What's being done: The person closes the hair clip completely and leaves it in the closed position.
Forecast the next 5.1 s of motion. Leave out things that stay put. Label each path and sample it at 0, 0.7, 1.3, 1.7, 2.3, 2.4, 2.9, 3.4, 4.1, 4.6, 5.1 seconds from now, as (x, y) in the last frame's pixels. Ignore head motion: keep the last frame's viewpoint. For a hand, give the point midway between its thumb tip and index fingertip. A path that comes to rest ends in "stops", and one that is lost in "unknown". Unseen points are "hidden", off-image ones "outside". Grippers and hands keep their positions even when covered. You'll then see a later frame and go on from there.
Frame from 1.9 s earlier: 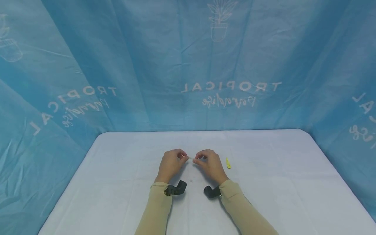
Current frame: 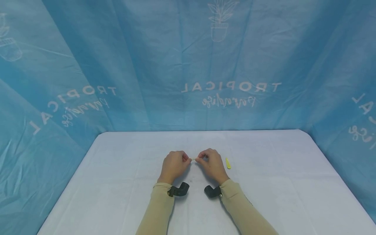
left hand: (189, 161) (189, 161) (189, 161) (189, 161) (189, 161) (190, 161) (191, 161) (193, 162) (196, 164) stops

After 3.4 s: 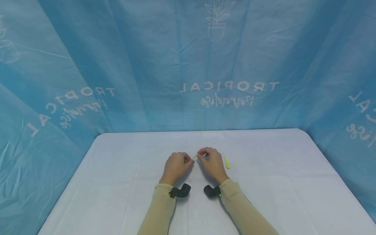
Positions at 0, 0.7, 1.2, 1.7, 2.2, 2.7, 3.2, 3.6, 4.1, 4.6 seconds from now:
cream snap hair clip: (194, 157) (196, 159) (197, 159) (198, 160) (200, 160) stops
left hand: (192, 162) (195, 164) (196, 164) (197, 164) (200, 166) (200, 167) (200, 167) (198, 165) (192, 162) (186, 160)

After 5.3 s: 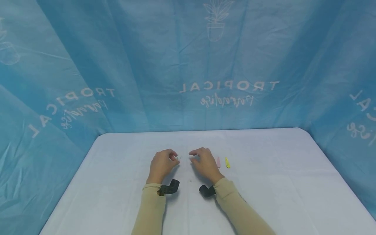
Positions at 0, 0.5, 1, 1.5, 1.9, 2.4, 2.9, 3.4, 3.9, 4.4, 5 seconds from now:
right hand: (191, 157) (184, 156) (179, 155) (178, 155) (179, 156) (180, 155) (181, 154) (183, 153) (186, 154) (186, 156) (186, 158)

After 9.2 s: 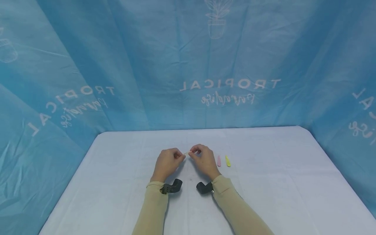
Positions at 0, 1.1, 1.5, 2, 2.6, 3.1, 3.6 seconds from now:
cream snap hair clip: (186, 154) (191, 156) (191, 156) (192, 158) (192, 159) stops
left hand: (184, 158) (191, 160) (191, 162) (192, 163) stops

